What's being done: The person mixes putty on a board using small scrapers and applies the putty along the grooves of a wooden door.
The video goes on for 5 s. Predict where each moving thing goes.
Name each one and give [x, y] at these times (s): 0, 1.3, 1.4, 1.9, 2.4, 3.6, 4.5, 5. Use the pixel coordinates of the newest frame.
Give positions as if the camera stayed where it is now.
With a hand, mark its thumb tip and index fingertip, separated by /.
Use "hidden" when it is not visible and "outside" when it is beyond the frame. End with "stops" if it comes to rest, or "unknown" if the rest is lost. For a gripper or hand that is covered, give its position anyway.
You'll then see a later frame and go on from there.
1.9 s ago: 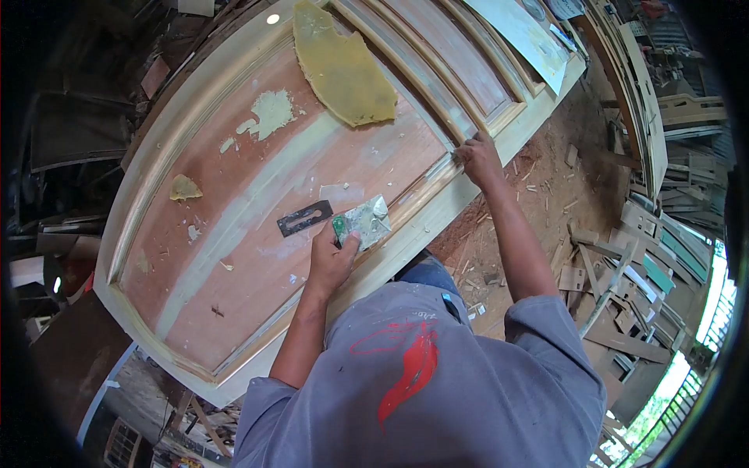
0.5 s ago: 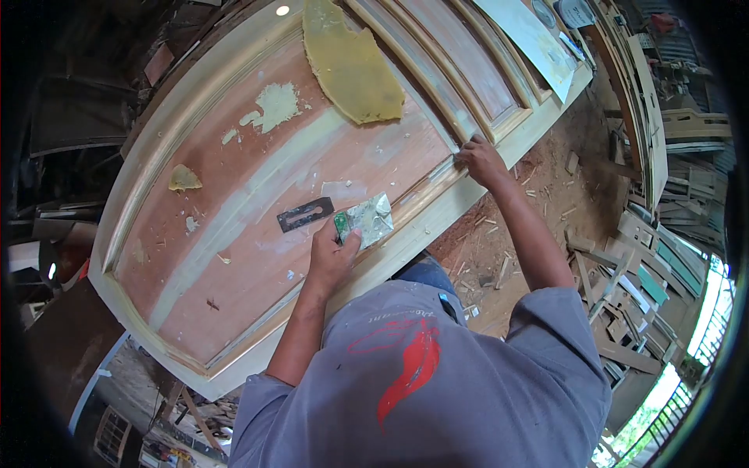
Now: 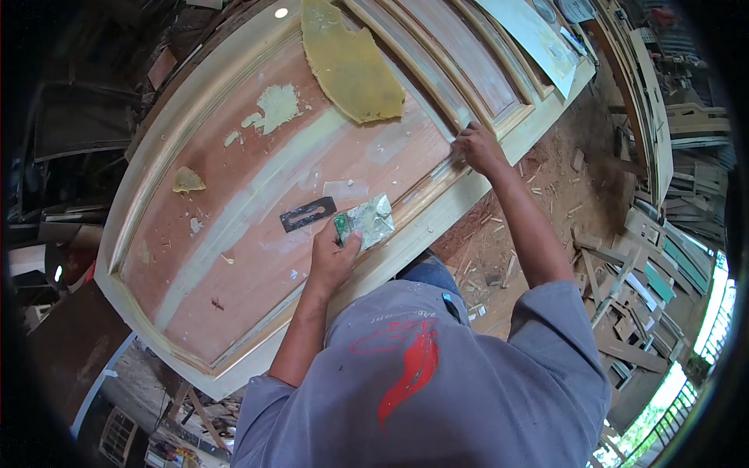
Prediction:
wide putty scraper with green grip: [366, 222] [369, 224] [367, 226] [370, 227] [367, 223] [350, 232] [348, 224] [336, 224]
small narrow putty scraper: [456, 149] [450, 176] [473, 166] [462, 154] [414, 202] [456, 192] [403, 203] [436, 176]
left hand: [358, 233]/[357, 216] [361, 235]/[361, 219] [359, 235]/[360, 221] [361, 237]/[361, 221] [358, 233]/[359, 220] [342, 245]/[339, 226] [339, 236]/[338, 218] [326, 233]/[326, 220]
right hand: [464, 149]/[458, 149] [449, 176]/[448, 170] [468, 167]/[469, 162] [465, 155]/[463, 151] [413, 204]/[413, 198] [455, 195]/[458, 186] [402, 205]/[404, 204] [434, 177]/[437, 174]

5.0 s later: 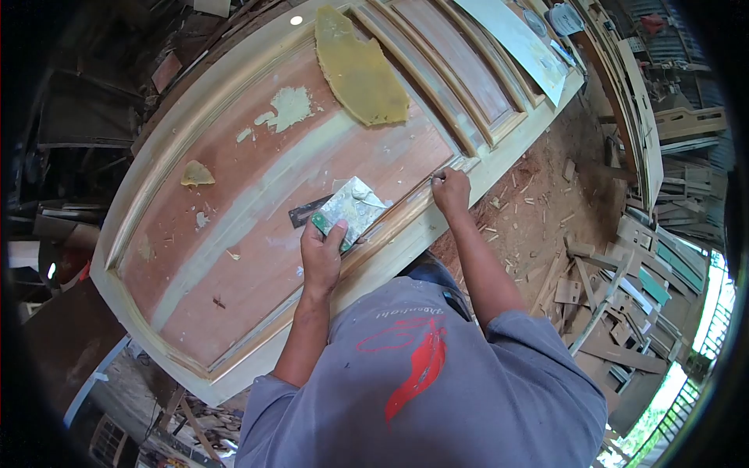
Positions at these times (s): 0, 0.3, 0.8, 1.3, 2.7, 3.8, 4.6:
wide putty scraper with green grip: [350, 212] [354, 209] [361, 207] [389, 221] [370, 214] stops
small narrow putty scraper: [438, 177] [404, 206] [410, 198] [413, 203] [462, 161] [459, 159] [432, 199]
left hand: [341, 220]/[340, 208] [346, 217]/[344, 205] [359, 225]/[349, 202] [388, 236]/[388, 207] [368, 227]/[361, 209] [364, 229]/[357, 210] [359, 223]/[363, 213]
right hand: [437, 177]/[439, 174] [406, 209]/[405, 205] [410, 204]/[410, 198] [415, 205]/[412, 199] [460, 163]/[463, 160] [456, 161]/[459, 161] [432, 205]/[432, 200]

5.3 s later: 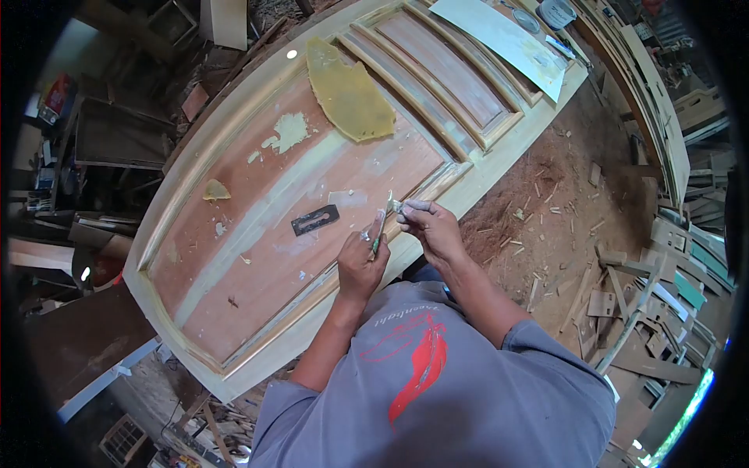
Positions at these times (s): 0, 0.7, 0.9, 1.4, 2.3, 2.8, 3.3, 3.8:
wide putty scraper with green grip: [382, 223] [368, 222] [364, 229] [330, 249] [332, 249] [334, 247] stops
small narrow putty scraper: [403, 206] [432, 191] [430, 188] [391, 212] [447, 168] [405, 206] [411, 200] [439, 189]
left hand: [383, 241]/[380, 214] [371, 236]/[358, 219] [365, 244]/[355, 225] [328, 265]/[322, 243] [330, 264]/[325, 243] stops
right hand: [408, 210]/[404, 204] [432, 196]/[433, 187] [430, 194]/[430, 187] [393, 216]/[392, 211] [446, 170]/[448, 167] [404, 210]/[406, 207] [411, 199]/[413, 195] [435, 187]/[440, 185]

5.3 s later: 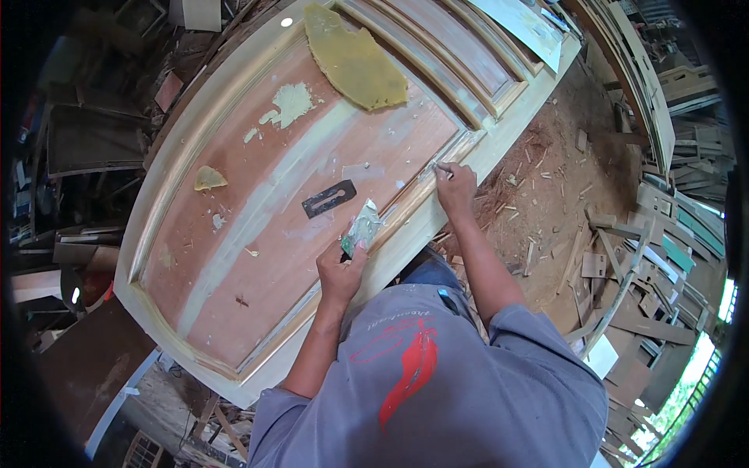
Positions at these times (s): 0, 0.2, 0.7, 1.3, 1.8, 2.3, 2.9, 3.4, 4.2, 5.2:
small narrow putty scraper: [440, 168] [426, 175] [461, 149] [455, 140] [423, 186] [385, 208] [387, 213] [394, 205] [435, 180] [440, 171]
right hand: [440, 169]/[442, 165] [427, 177]/[428, 172] [459, 150]/[460, 147] [456, 143]/[456, 144] [424, 189]/[424, 184] [388, 212]/[389, 206] [386, 216]/[385, 209] [395, 206]/[392, 200] [436, 183]/[438, 179] [437, 171]/[441, 170]

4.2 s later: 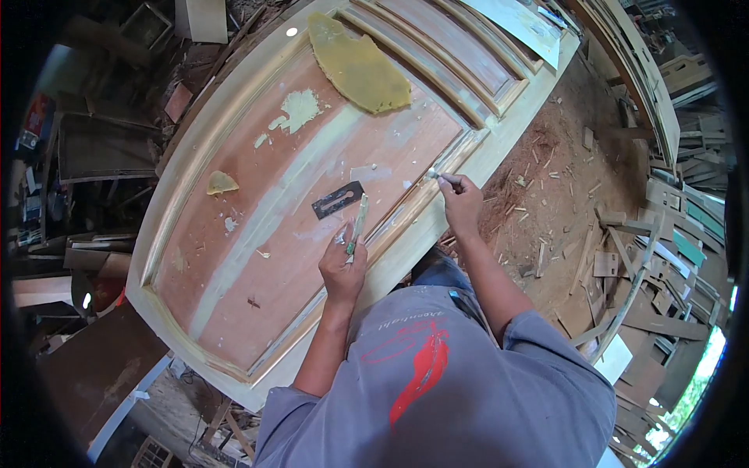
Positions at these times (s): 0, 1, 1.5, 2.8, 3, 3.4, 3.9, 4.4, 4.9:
small narrow putty scraper: [440, 178] [445, 169] [445, 161] [410, 199] [414, 198] [413, 194] [475, 137] [465, 135] [416, 192]
right hand: [441, 180]/[443, 177] [442, 170]/[446, 168] [444, 164]/[446, 161] [411, 203]/[410, 198] [415, 201]/[415, 198] [414, 198]/[414, 193] [473, 139]/[476, 136] [466, 138]/[467, 136] [417, 194]/[418, 194]

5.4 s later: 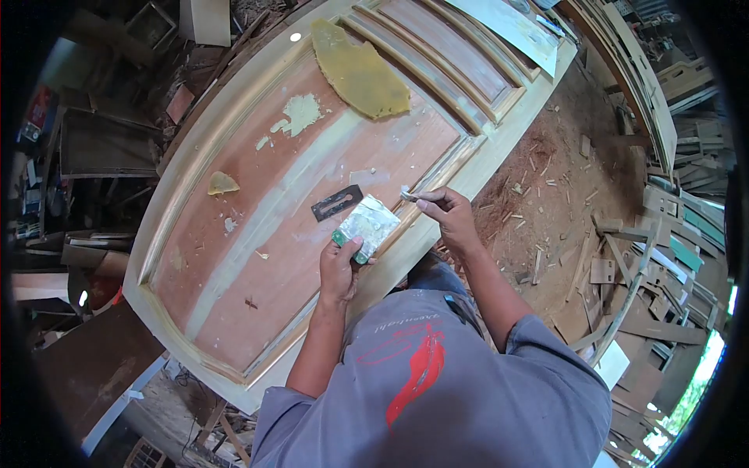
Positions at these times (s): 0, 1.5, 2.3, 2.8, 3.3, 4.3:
wide putty scraper with green grip: [366, 227] [384, 227] [401, 231] [384, 228] [391, 225] [347, 224]
small narrow putty scraper: [418, 198] [429, 216] [422, 201] [420, 202] [414, 198] [441, 186]
left hand: [357, 237]/[362, 229] [371, 232]/[382, 217] [396, 244]/[402, 226] [383, 241]/[384, 217] [390, 235]/[391, 214] [351, 241]/[344, 226]
right hand: [420, 203]/[419, 198] [437, 218]/[432, 213] [430, 199]/[425, 195] [435, 203]/[430, 198] [422, 198]/[418, 194] [439, 187]/[440, 185]

